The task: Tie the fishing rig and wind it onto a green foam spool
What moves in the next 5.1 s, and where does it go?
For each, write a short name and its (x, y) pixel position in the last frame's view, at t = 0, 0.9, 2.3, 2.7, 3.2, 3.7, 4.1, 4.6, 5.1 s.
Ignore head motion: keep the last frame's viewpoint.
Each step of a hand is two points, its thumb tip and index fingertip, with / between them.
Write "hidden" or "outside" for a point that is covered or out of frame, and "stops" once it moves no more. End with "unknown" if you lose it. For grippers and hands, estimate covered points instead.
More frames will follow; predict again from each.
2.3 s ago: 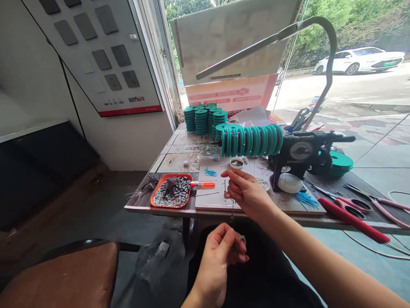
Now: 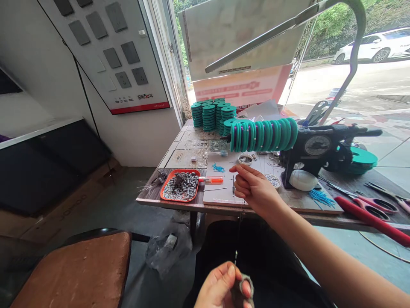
fishing line rig with small beads: (240, 219) (240, 219) (244, 210) (245, 209) (245, 207) (246, 197) (251, 194) (248, 199) (248, 199)
left hand: (240, 264)/(238, 280) (235, 259)/(237, 270) (239, 234)/(238, 244) (241, 238)/(239, 246) (238, 231)/(243, 235) (231, 187)/(229, 183) (231, 174)/(231, 177) (226, 172)/(225, 178) (228, 174)/(225, 181)
right hand: (236, 168)/(230, 172) (235, 165)/(228, 170) (237, 165)/(228, 170) (237, 165)/(229, 170) (238, 167)/(228, 172) (246, 194)/(238, 195) (249, 198)/(241, 199) (244, 216)/(233, 215) (238, 251)/(235, 257)

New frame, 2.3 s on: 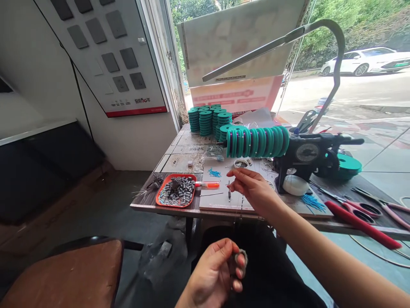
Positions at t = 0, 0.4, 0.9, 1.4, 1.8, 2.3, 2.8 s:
fishing line rig with small beads: (241, 216) (242, 215) (242, 213) (243, 203) (248, 199) (245, 205) (245, 205)
left hand: (236, 240)/(235, 250) (237, 245)/(236, 253) (235, 237)/(240, 241) (228, 193)/(226, 188) (228, 180)/(228, 182) (223, 178)/(222, 184) (225, 180)/(222, 186)
right hand: (234, 171)/(225, 176) (234, 171)/(226, 176) (235, 173)/(225, 178) (243, 200)/(235, 200) (245, 204)/(238, 204) (241, 221)/(230, 221) (235, 258)/(232, 265)

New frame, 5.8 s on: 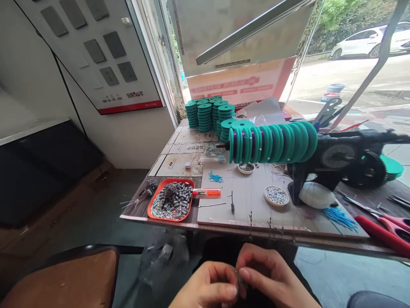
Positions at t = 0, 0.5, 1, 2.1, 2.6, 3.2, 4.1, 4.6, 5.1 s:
left hand: (238, 289)/(234, 295) outside (240, 305)/(236, 307) (237, 297)/(240, 298) (243, 295)/(240, 297) outside/(238, 305) (243, 305)/outside stops
right hand: (239, 270)/(242, 280) (238, 291)/(245, 297) (244, 282)/(247, 296) (250, 292)/(244, 289) (246, 288)/(246, 299) (240, 301)/outside (243, 305)/outside stops

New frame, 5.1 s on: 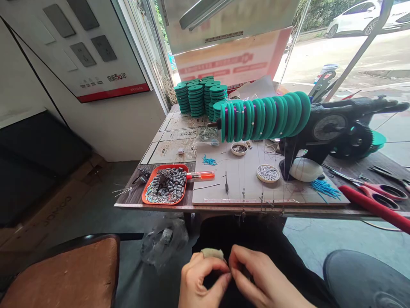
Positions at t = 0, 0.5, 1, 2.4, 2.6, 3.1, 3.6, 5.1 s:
left hand: (233, 272)/(230, 274) (232, 272)/(228, 279) (230, 272)/(227, 279) (223, 264)/(223, 268) (223, 264)/(225, 268) (224, 266)/(225, 270) (223, 266)/(224, 267) (206, 262)/(205, 266)
right hand: (235, 271)/(238, 279) (231, 275)/(237, 281) (230, 269)/(234, 279) (231, 266)/(233, 276) (230, 265)/(233, 277) (230, 266)/(234, 278) (230, 265)/(234, 278) (223, 247)/(216, 238)

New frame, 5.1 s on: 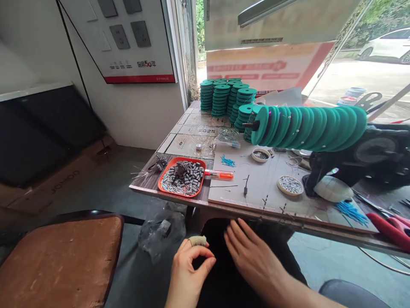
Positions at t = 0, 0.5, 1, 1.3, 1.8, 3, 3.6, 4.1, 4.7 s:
left hand: (217, 256)/(214, 260) (205, 254)/(203, 257) (212, 262)/(208, 263) (216, 269)/(214, 271) (222, 274)/(216, 273) (223, 275)/(219, 275) (223, 273)/(219, 274) (220, 270)/(219, 272) (221, 269)/(220, 273)
right hand: (234, 246)/(226, 236) (223, 262)/(224, 275) (224, 270)/(222, 286) (219, 272)/(215, 274) (221, 273)/(228, 286) (222, 274)/(225, 285) (223, 276)/(225, 285) (226, 276)/(228, 286) (226, 276)/(229, 285)

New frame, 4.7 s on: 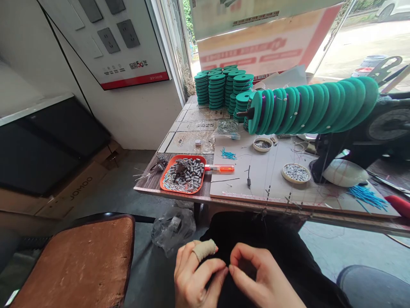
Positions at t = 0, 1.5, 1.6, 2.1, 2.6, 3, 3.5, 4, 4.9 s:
thin blue tube: hidden (229, 267) (231, 269) (226, 266) (225, 239) (225, 245) (231, 241) (227, 242) (223, 237)
small metal sinker: hidden hidden hidden hidden hidden hidden (201, 202) (214, 231) (219, 237)
left hand: (224, 263)/(223, 267) (229, 261)/(225, 270) (232, 264)/(226, 273) (225, 263)/(224, 270) (185, 185)/(188, 187) (185, 182)/(188, 187) (204, 202)/(198, 204) (219, 232)/(210, 226) (215, 238)/(218, 237)
right hand: (230, 268)/(235, 277) (238, 267)/(228, 259) (238, 267)/(230, 260) (237, 264)/(234, 267) (228, 240)/(234, 253) (227, 246)/(234, 260) (234, 244)/(238, 256) (230, 244)/(234, 256) (230, 244)/(225, 247)

